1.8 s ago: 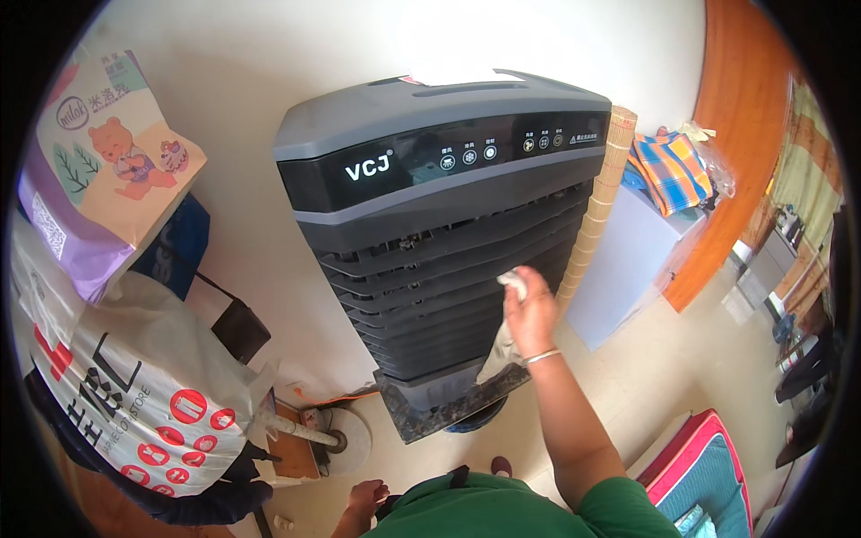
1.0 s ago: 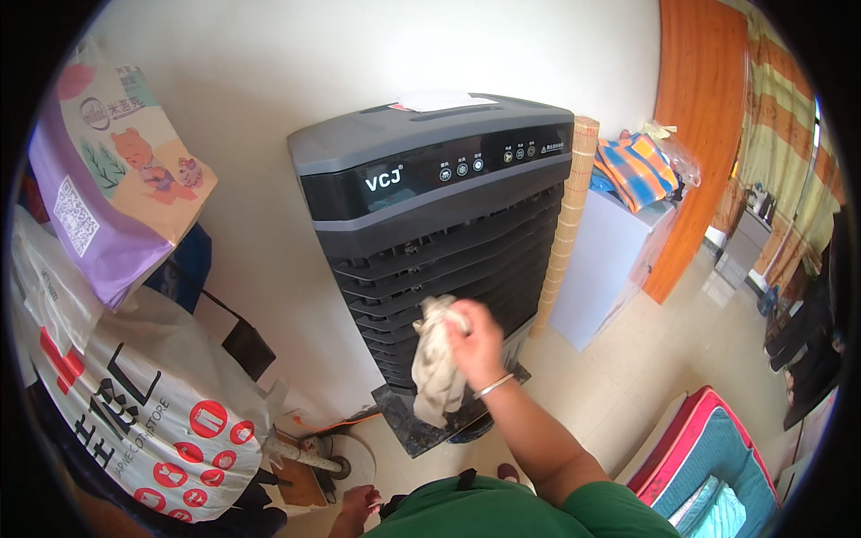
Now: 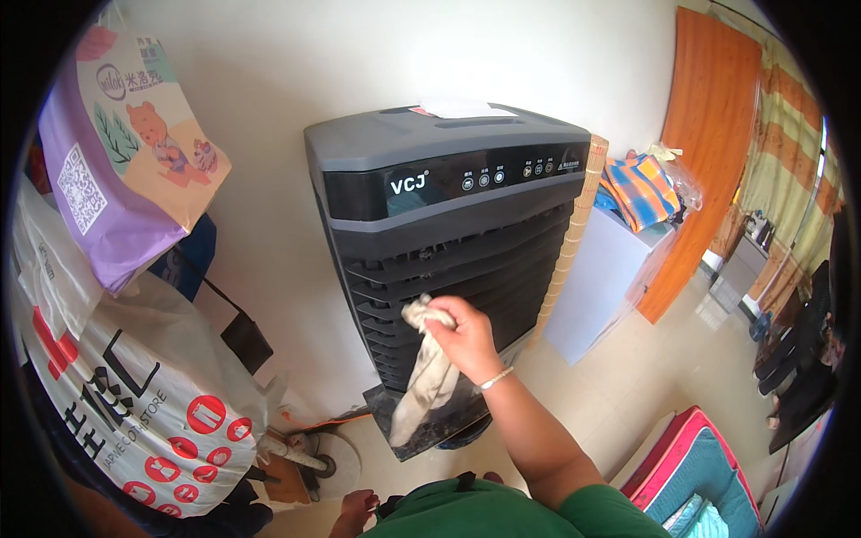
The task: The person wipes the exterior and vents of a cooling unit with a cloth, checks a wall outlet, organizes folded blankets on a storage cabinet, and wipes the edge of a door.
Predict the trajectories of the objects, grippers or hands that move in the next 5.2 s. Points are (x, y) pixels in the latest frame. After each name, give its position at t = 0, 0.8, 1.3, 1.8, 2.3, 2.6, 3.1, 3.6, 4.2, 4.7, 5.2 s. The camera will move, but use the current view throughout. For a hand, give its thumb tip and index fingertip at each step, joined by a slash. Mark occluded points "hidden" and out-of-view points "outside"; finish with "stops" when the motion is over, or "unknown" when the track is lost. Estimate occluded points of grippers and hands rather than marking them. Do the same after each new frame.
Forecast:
off-white cleaning cloth: (429, 366) (427, 294) (339, 400) (408, 424) (484, 448) (502, 461) (502, 484) (447, 515) (441, 528) (414, 482) (368, 378)
left hand: (369, 492)/(374, 492) (377, 501)/(378, 501) (361, 487)/(364, 487) (380, 447)/(378, 434) (433, 433)/(438, 432) (463, 449)/(463, 445) (491, 521)/(485, 505) (431, 508)/(438, 502) (409, 497)/(426, 496) (403, 477)/(402, 470) (351, 364)/(348, 363)
right hand: (428, 321)/(433, 304) (420, 289)/(424, 272) (364, 343)/(357, 330) (430, 390)/(415, 374) (537, 421)/(532, 400) (554, 433)/(550, 420) (518, 471)/(499, 461) (464, 506)/(461, 503) (457, 508)/(448, 498) (467, 479)/(463, 473) (492, 412)/(489, 410)

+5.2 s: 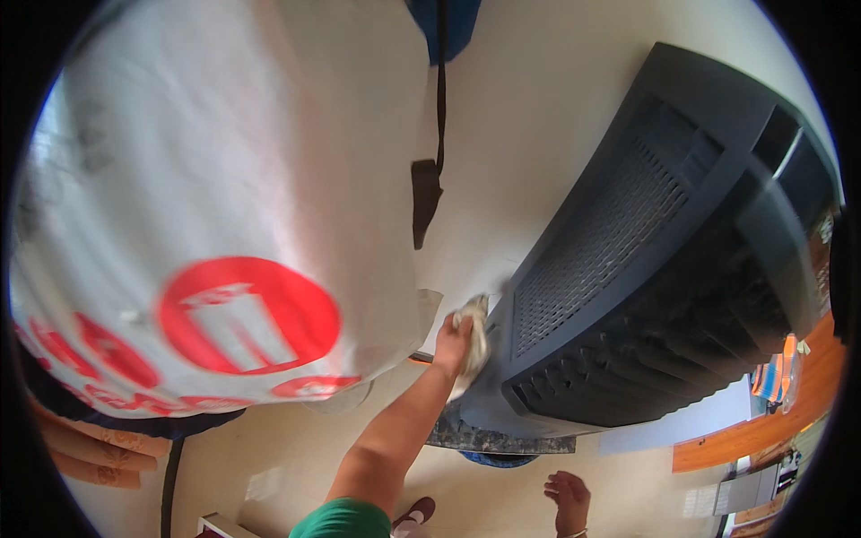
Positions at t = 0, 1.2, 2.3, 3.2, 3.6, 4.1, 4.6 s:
off-white cleaning cloth: (472, 343) (474, 343) (482, 353) (465, 369) (474, 368) (486, 367) (513, 340)
left hand: (470, 317)/(462, 311) (476, 331)/(469, 330) (488, 337)/(486, 323) (474, 338)/(471, 332) (487, 337)/(487, 326) (492, 350)/(494, 329) (514, 328)/(522, 311)
right hand: (570, 475)/(564, 469) (589, 428)/(580, 435) (589, 433)/(580, 436) (585, 427)/(599, 419) stops

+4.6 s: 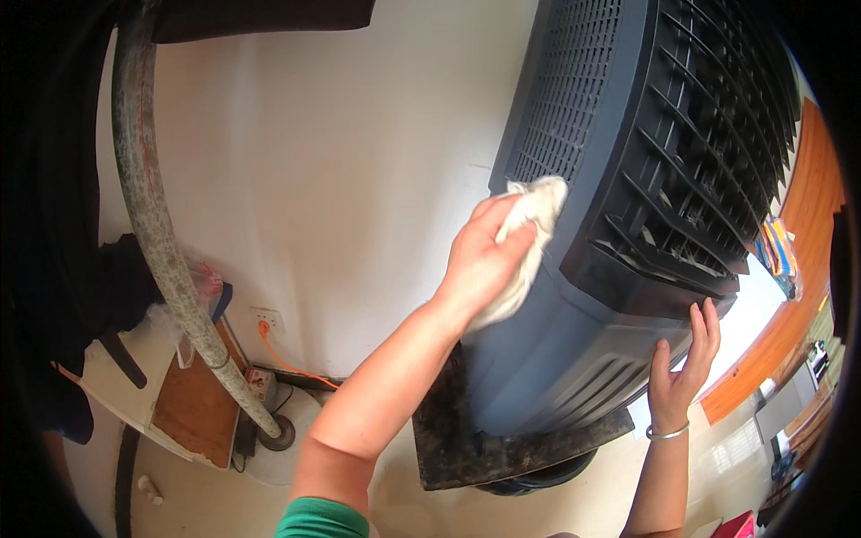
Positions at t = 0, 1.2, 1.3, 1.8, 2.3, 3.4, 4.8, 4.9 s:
off-white cleaning cloth: (525, 245) (462, 262) (460, 259) (463, 288) (459, 283) (499, 393) (590, 454) (601, 464)
left hand: (523, 217)/(521, 197) (501, 183)/(503, 172) (495, 178)/(496, 166) (513, 219)/(528, 214) (484, 217)/(494, 196) (495, 364)/(486, 345) (585, 466)/(592, 433) (590, 480)/(598, 441)

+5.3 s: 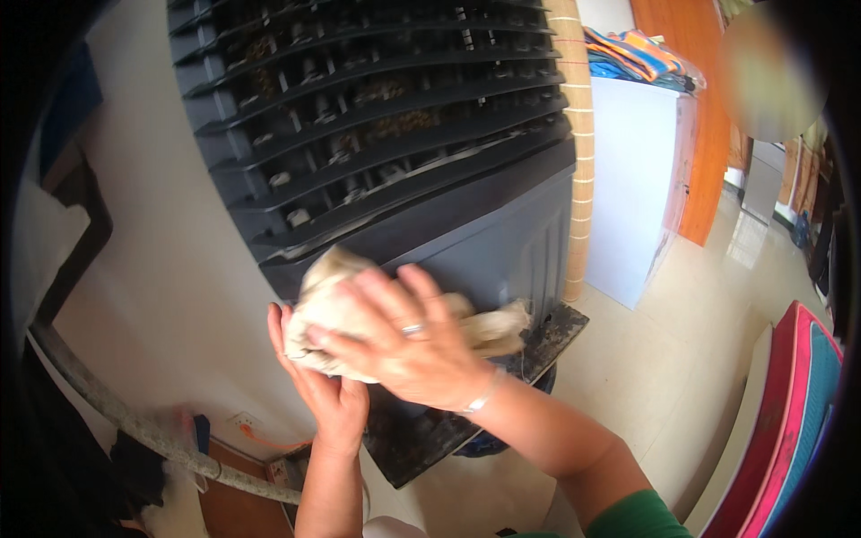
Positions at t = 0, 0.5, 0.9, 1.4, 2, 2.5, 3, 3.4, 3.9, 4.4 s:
off-white cleaning cloth: (352, 312) (554, 250) (535, 320) (486, 349) (433, 371) (438, 305) (515, 272) (519, 347) (530, 324) (549, 318)
left hand: (347, 349)/(289, 313) (346, 352)/(275, 310) (337, 352)/(272, 310) (332, 355)/(276, 309) (311, 351)/(277, 308) (319, 348)/(278, 306) (326, 354)/(279, 306) (331, 352)/(281, 309) (338, 343)/(275, 315) (336, 339)/(276, 316)
right hand: (364, 350)/(339, 322) (551, 233)/(553, 198) (533, 325)/(543, 296) (493, 365)/(478, 349) (428, 403)/(407, 395) (452, 344)/(428, 333) (524, 300)/(515, 273) (514, 339)/(529, 306) (529, 312)/(545, 282) (556, 277)/(570, 260)

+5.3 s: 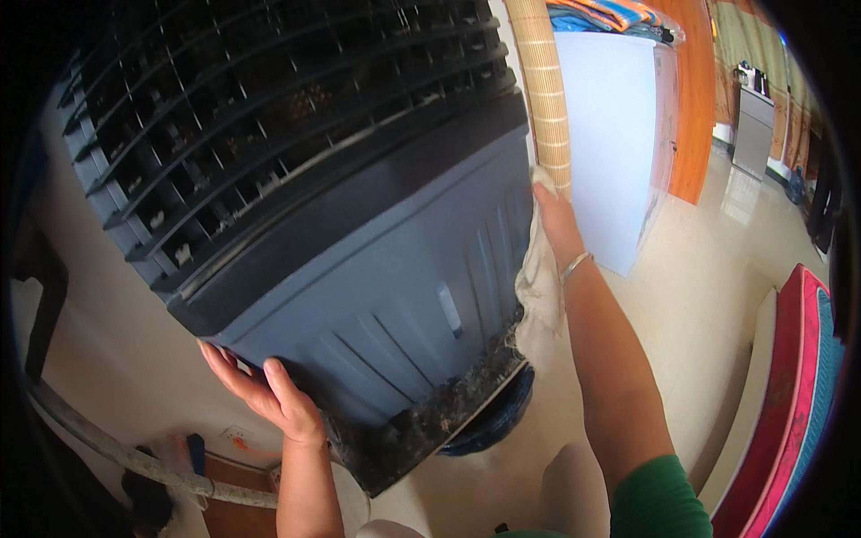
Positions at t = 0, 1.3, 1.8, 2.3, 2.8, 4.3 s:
off-white cleaning cloth: (538, 276) (543, 318) (465, 411) (478, 438) (540, 329) (474, 393)
left hand: (263, 363)/(207, 344) (352, 468)/(346, 454) (355, 467)/(347, 452) (357, 470)/(349, 455) (370, 471)/(353, 455) (372, 474)/(349, 456)
right hand: (537, 186)/(537, 187) (546, 322)/(542, 303) (458, 433)/(444, 414) (496, 410)/(500, 390) (499, 347)/(506, 329) (465, 421)/(442, 418)

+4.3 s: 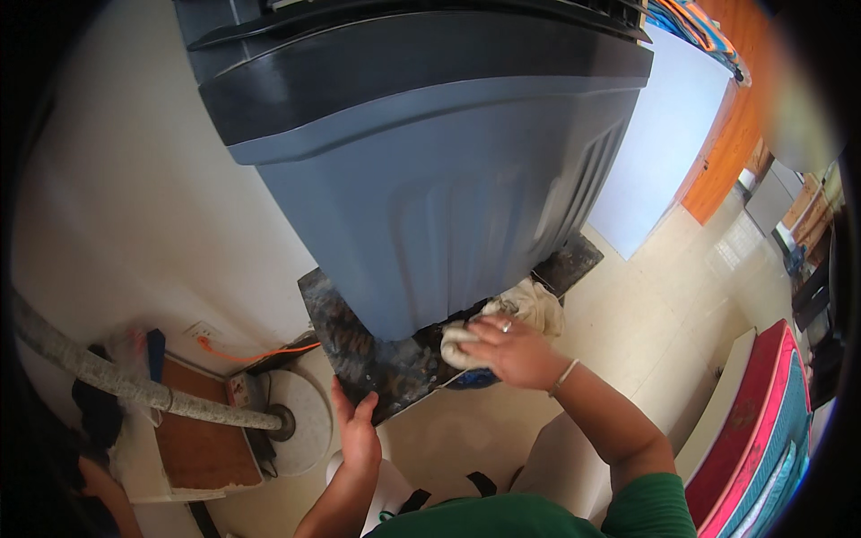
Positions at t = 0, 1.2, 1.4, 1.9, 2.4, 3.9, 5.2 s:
off-white cleaning cloth: (509, 320) (600, 253) (579, 254) (572, 252) (571, 276) (472, 367) (441, 397)
left hand: (371, 397)/(341, 371) (359, 404)/(332, 374) (360, 407)/(333, 376) (355, 403)/(329, 372) (362, 401)/(336, 371) (350, 392)/(342, 372) (433, 408)/(440, 380)
right hand: (491, 350)/(469, 342) (593, 255)/(586, 244) (576, 249)/(568, 237) (577, 262)/(569, 253) (583, 278)/(571, 267) (482, 380)/(470, 358) (473, 344)/(468, 332)

